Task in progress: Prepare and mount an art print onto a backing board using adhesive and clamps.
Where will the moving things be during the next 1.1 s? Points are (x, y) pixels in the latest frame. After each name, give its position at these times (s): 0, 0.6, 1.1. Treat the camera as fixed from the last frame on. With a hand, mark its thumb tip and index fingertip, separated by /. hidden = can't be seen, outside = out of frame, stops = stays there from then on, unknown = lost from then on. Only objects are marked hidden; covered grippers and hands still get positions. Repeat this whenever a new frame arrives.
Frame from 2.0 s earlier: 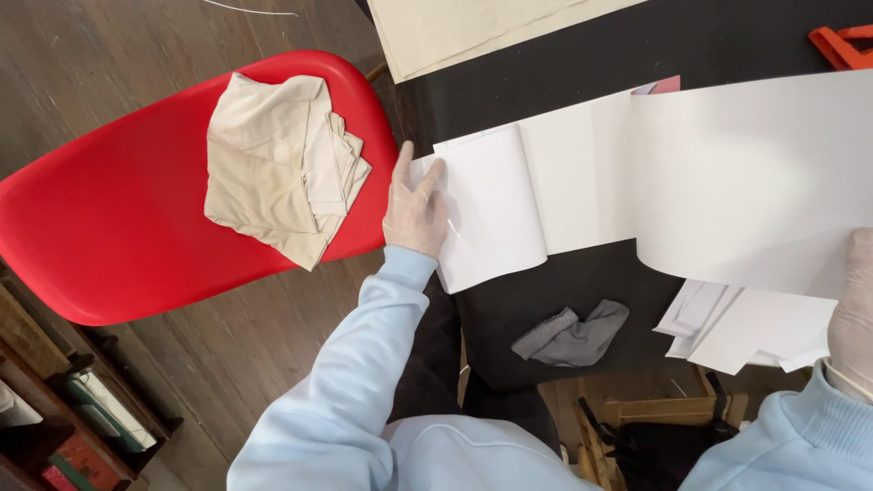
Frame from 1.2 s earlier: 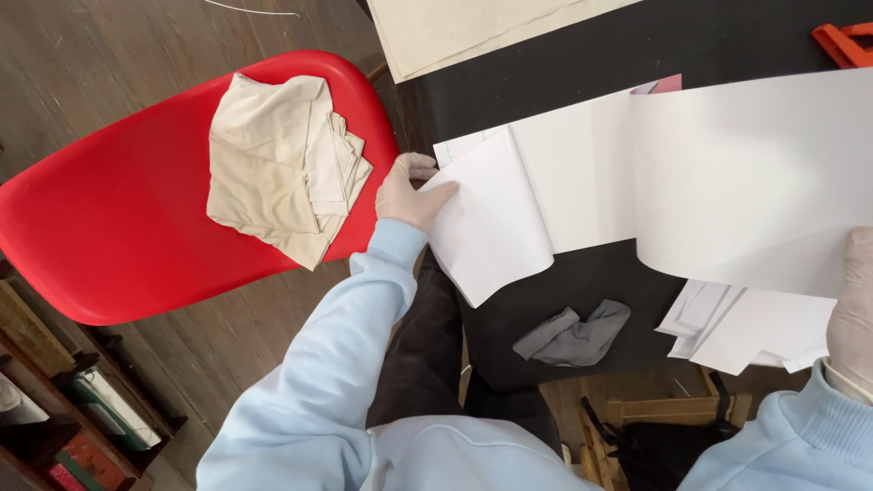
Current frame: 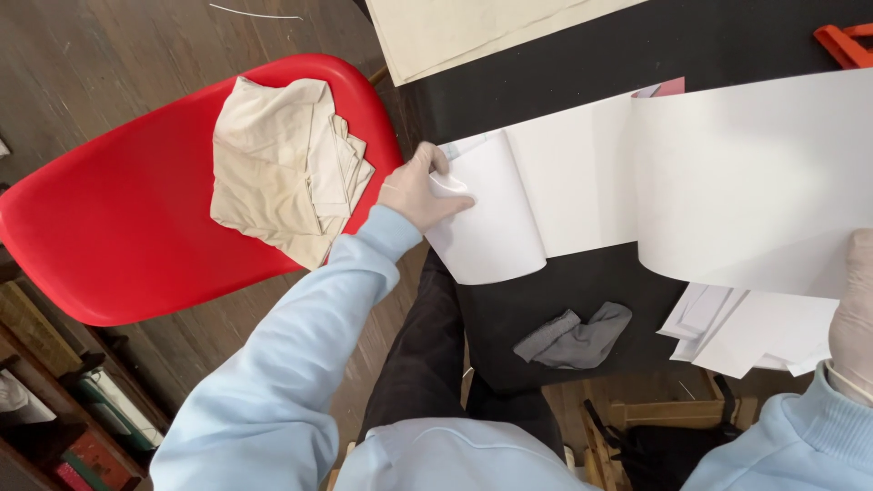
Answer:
white release paper sheet: (487, 211) (472, 215) (461, 232)
left hand: (470, 202)/(439, 172) (447, 204)/(426, 197) (438, 208)/(428, 183)

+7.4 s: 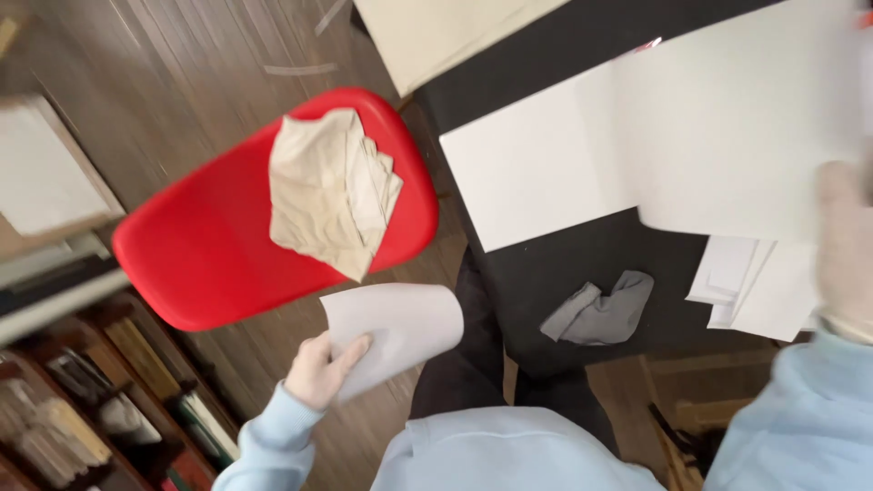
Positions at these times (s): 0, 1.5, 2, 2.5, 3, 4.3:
white release paper sheet: (391, 331) (546, 97) (575, 60) (622, 18) (607, 23) (567, 107)
pink art print: (737, 130) (567, 21) outside outside hidden hidden
left hand: (366, 344)/(364, 334) outside (561, 6)/outside (470, 137)/(563, 49) (481, 71)/(532, 57) (499, 163)/(495, 192)
right hand: (829, 174)/(820, 170) (547, 155)/(571, 154) (568, 153)/(586, 125) (567, 156)/(591, 131) (552, 159)/(560, 132) (567, 245)/(589, 218)

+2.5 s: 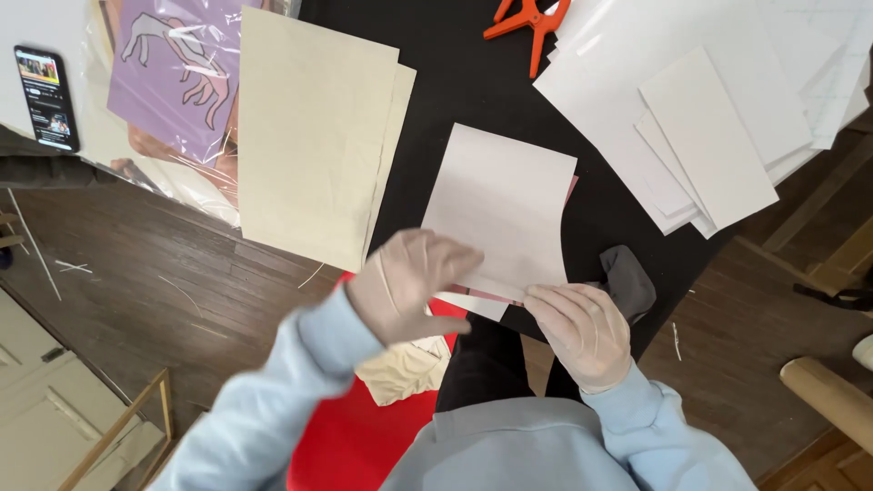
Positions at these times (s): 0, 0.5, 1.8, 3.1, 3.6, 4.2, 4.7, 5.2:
white release paper sheet: (501, 211) (496, 211) (517, 233) (498, 243) (491, 241) (493, 239) (496, 230) (499, 224)
pink art print: (471, 292) hidden hidden (546, 157) stops
dark gray cloth: (628, 282) (628, 282) (628, 282) (525, 174) (506, 150) (481, 147) (467, 170) (484, 171)
left hand: (466, 341)/(481, 256) (447, 285)/(468, 262) (501, 298)/(513, 314) (485, 311)/(500, 322) (484, 310)/(498, 304) (484, 302)/(498, 319) (481, 291)/(490, 316) (479, 289)/(488, 313)
right hand: (532, 302)/(531, 293) (526, 304)/(516, 296) (587, 325)/(585, 301) (564, 198)/(527, 183) (547, 177)/(506, 156) (521, 171)/(481, 154) (508, 198)/(468, 179) (531, 185)/(485, 175)

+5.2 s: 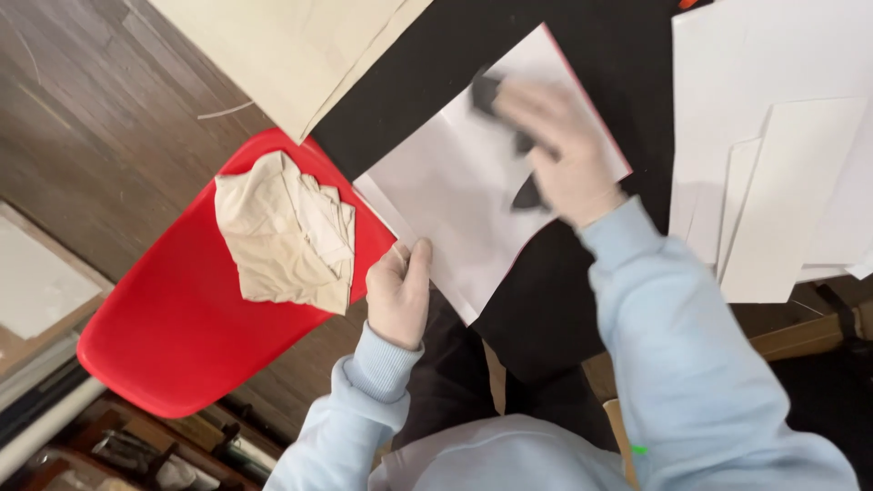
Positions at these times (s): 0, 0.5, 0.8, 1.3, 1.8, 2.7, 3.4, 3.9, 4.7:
white release paper sheet: (480, 177) (495, 167) (494, 168) (487, 174) (469, 182) (506, 178) (497, 193) (500, 197) (505, 190)
dark gray cloth: (494, 102) (545, 118) (521, 168) (493, 235) (546, 96) (487, 145) (490, 172) (545, 122) (431, 198)
left hand: (425, 245)/(424, 277) (435, 243)/(430, 277) (441, 246)/(445, 270) (434, 251)/(433, 278) (439, 252)/(439, 275) (443, 240)/(437, 235) (449, 243)/(442, 248) stops
right hand: (536, 148)/(492, 109) (569, 171)/(539, 133) (552, 213)/(519, 181) (535, 260)/(495, 235) (547, 154)/(534, 103) (502, 199)/(475, 158) (520, 205)/(488, 175) (544, 175)/(528, 129) (465, 227)/(428, 201)

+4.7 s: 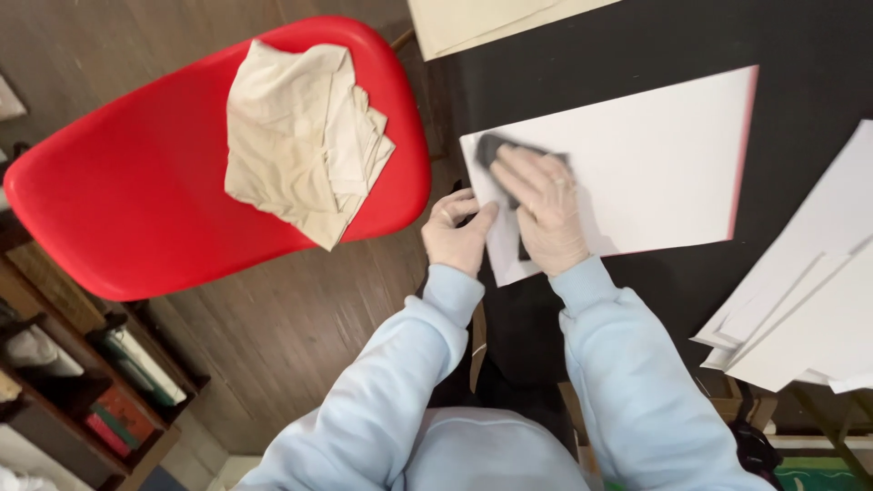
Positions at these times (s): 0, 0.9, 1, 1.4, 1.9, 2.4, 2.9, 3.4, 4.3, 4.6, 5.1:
white release paper sheet: (611, 170) (623, 170) (620, 170) (613, 181) (621, 169) (634, 148) (634, 148) (627, 149) (789, 301) (799, 224) (772, 226)
dark gray cloth: (502, 153) (507, 242) (508, 259) (680, 112) (545, 124) (488, 161) (512, 246) (629, 286) (604, 290) stops
left hand: (495, 206)/(489, 206) (496, 205)/(489, 206) (494, 203)/(488, 203) (498, 203)/(492, 204) (499, 200)/(492, 198) (468, 179)/(446, 156) (514, 170)/(541, 133) (520, 164)/(503, 80) (683, 316)/(696, 266) (472, 185)/(436, 158) (479, 134)/(452, 72)
right hand: (535, 196)/(507, 157) (537, 273)/(515, 253) (544, 287)/(519, 266) (650, 172)/(665, 121) (553, 178)/(534, 132) (507, 196)/(478, 179) (494, 274)/(474, 262) (656, 328)/(664, 302) (839, 315)/outside (851, 277)/(835, 275) (615, 254)/(620, 236)

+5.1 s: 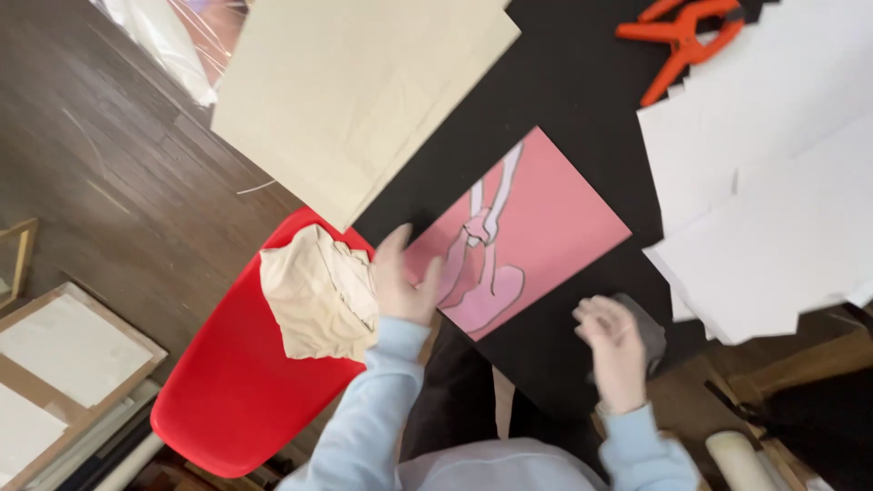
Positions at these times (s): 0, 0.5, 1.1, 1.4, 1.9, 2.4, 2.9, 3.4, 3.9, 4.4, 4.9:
pink art print: (516, 232) (513, 236) (505, 201) (528, 197) (528, 197) (528, 197) (528, 197) (528, 197) hidden hidden hidden
dark gray cloth: (641, 334) (641, 334) (641, 334) (633, 327) (643, 340) (623, 319) (614, 319) (461, 390) (650, 349) (560, 293) (528, 269)
beige paper sheets: (355, 85) (355, 85) (355, 85) (355, 85) (365, 73) (458, 216) (316, 218) (384, 248) (540, 204) (555, 192) (568, 193)
left hand: (435, 257)/(399, 226) (454, 238)/(431, 204) (434, 200)/(417, 175) (284, 102)/(207, 56) (263, 98)/(235, 64) (312, 301)/(315, 235) (212, 245)/(191, 209) (266, 258)/(260, 229) (436, 210)/(437, 184) (442, 195)/(438, 172) (495, 247)/(503, 208)
right hand: (590, 317)/(595, 300) (551, 309)/(563, 289) (541, 272)/(552, 247) (612, 331)/(649, 305) (613, 354)/(678, 334) (617, 349)/(663, 316) (617, 334)/(630, 305) (481, 407)/(464, 375) (659, 363)/(686, 337) (573, 308)/(587, 277) (548, 302)/(542, 274)

